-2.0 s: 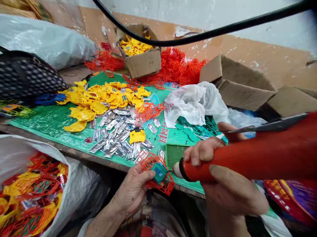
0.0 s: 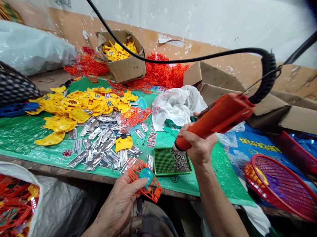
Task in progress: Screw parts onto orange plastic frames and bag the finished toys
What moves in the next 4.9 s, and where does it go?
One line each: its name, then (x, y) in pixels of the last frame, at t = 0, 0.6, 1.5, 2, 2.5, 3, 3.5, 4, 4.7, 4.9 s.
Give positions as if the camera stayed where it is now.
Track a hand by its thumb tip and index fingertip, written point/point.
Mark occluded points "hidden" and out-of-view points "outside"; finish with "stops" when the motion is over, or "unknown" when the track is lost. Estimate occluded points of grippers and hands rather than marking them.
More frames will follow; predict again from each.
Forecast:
red electric screwdriver: (214, 121) (205, 122) (207, 123) (221, 146) (214, 157) (214, 158) (215, 173) (225, 164) (214, 120) (218, 114)
orange plastic frame with teal insert: (145, 180) (145, 182) (146, 182) (144, 183) (144, 184) (144, 184) (143, 185) (146, 185) (145, 187) (143, 177)
left hand: (150, 177)/(150, 168) (148, 179)/(148, 169) (148, 178)/(149, 169) (147, 180)/(148, 169) (147, 181)/(148, 170) (148, 180)/(148, 171) (149, 180)/(149, 174) (148, 179)/(150, 173) (141, 185)/(149, 177) (138, 179)/(139, 178)
right hand: (181, 131)/(188, 129) (179, 131)/(182, 130) (180, 131)/(188, 121) (191, 159)/(201, 127) (177, 176)/(188, 136) (170, 177)/(183, 138) (163, 188)/(177, 151) (169, 179)/(184, 142) (181, 135)/(188, 131) (190, 123)/(196, 118)

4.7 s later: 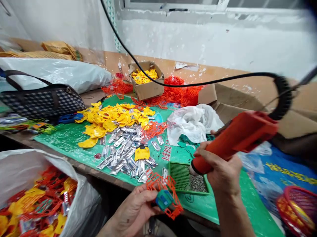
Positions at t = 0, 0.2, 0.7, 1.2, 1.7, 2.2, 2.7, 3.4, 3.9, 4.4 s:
red electric screwdriver: (233, 140) (237, 134) (231, 99) stops
orange plastic frame with teal insert: (164, 196) (162, 186) (155, 177) (156, 178) (157, 180) (153, 184) (158, 178) (162, 177) (161, 175) (164, 179)
small silver plastic plate: hidden hidden (226, 166) (224, 164) (219, 175) (165, 177) (161, 180) (163, 183) (168, 189) (172, 195)
left hand: (162, 193)/(168, 187) (158, 187)/(159, 186) (154, 174)/(155, 166) unknown
right hand: (200, 150)/(207, 147) (208, 140)/(214, 136) (225, 153)/(223, 154) (221, 164)/(223, 162) (212, 178)/(210, 172) (170, 175)/(168, 176) (166, 177)/(166, 181) (163, 186)/(160, 187) (171, 190)/(170, 189) (176, 199)/(173, 197)

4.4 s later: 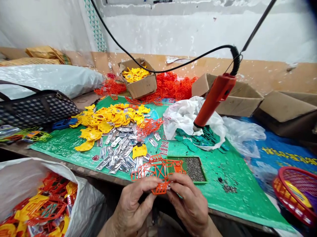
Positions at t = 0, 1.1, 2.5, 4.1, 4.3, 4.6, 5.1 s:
red electric screwdriver: (214, 101) (214, 101) (214, 101) (214, 101) (214, 101) (214, 101) (218, 93)
orange plastic frame with teal insert: (158, 173) (159, 174) (162, 176) hidden (149, 232) (150, 207) (153, 185)
small silver plastic plate: (167, 187) hidden hidden hidden (154, 215) (150, 192) (151, 178)
left hand: (153, 194)/(161, 189) (154, 194)/(163, 190) (152, 194)/(155, 182) unknown
right hand: (171, 190)/(167, 189) (169, 192)/(166, 194) (171, 198)/(167, 188) unknown

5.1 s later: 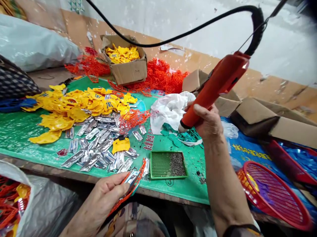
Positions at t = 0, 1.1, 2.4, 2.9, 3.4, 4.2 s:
red electric screwdriver: (214, 90) (201, 139) (205, 140) (197, 141) (200, 139) (215, 126)
orange plastic frame with teal insert: (133, 186) (142, 180) (144, 177) (144, 177) (143, 177) (139, 173)
small silver plastic plate: (132, 178) (140, 177) (143, 175) (142, 175) (142, 174) (137, 169)
left hand: (137, 183)/(141, 178) (144, 181)/(148, 176) (147, 179)/(151, 178) unknown
right hand: (192, 109)/(196, 99) (172, 154)/(175, 153) (171, 157)/(186, 122) (160, 158)/(175, 125) (157, 158)/(173, 128) (167, 143)/(174, 129)

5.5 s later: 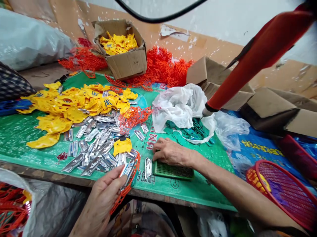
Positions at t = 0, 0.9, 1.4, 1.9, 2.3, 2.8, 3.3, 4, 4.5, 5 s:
orange plastic frame with teal insert: (127, 182) hidden hidden (136, 177) (135, 183) (132, 184) (139, 184) (138, 184) (141, 183) (138, 184)
small silver plastic plate: (128, 170) hidden hidden (131, 168) (133, 171) (131, 172) (136, 172) (136, 173) (139, 171) (137, 171)
green tray of screws: (173, 169) (170, 160) (177, 164) (171, 171) (177, 166) (176, 168) (183, 165) (178, 162) (186, 160) (192, 165)
right hand: (157, 160)/(155, 164) (177, 141)/(172, 142) (190, 150)/(182, 148) (189, 154)/(181, 152) (192, 155)/(183, 151) (190, 157)/(181, 151) (198, 156)/(191, 148) (202, 154)/(197, 147) (207, 155)/(201, 148) (206, 156)/(200, 149)

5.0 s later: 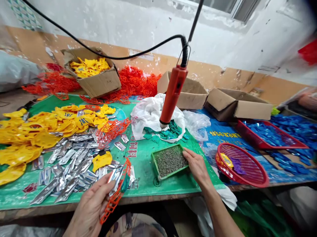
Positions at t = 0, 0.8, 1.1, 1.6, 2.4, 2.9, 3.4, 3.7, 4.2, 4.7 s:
orange plastic frame with teal insert: (117, 190) (121, 189) (116, 190) (123, 189) (121, 190) (122, 188) (122, 191) (121, 189) (125, 185) (118, 184)
small silver plastic plate: (115, 178) (119, 178) (114, 179) (120, 178) (119, 179) (118, 176) (118, 180) (118, 178) (124, 175) (117, 174)
green tray of screws: (170, 162) (169, 163) (173, 162) (161, 165) (162, 163) (167, 157) (174, 161) (170, 162) (158, 168) (163, 165)
left hand: (121, 183)/(117, 174) (122, 180)/(118, 174) (123, 181)/(119, 174) (122, 181)/(118, 173) (120, 183)/(117, 173) (124, 181)/(120, 172) (123, 184)/(120, 174) (122, 182)/(119, 172) (129, 178)/(125, 171) (123, 178)/(120, 170)

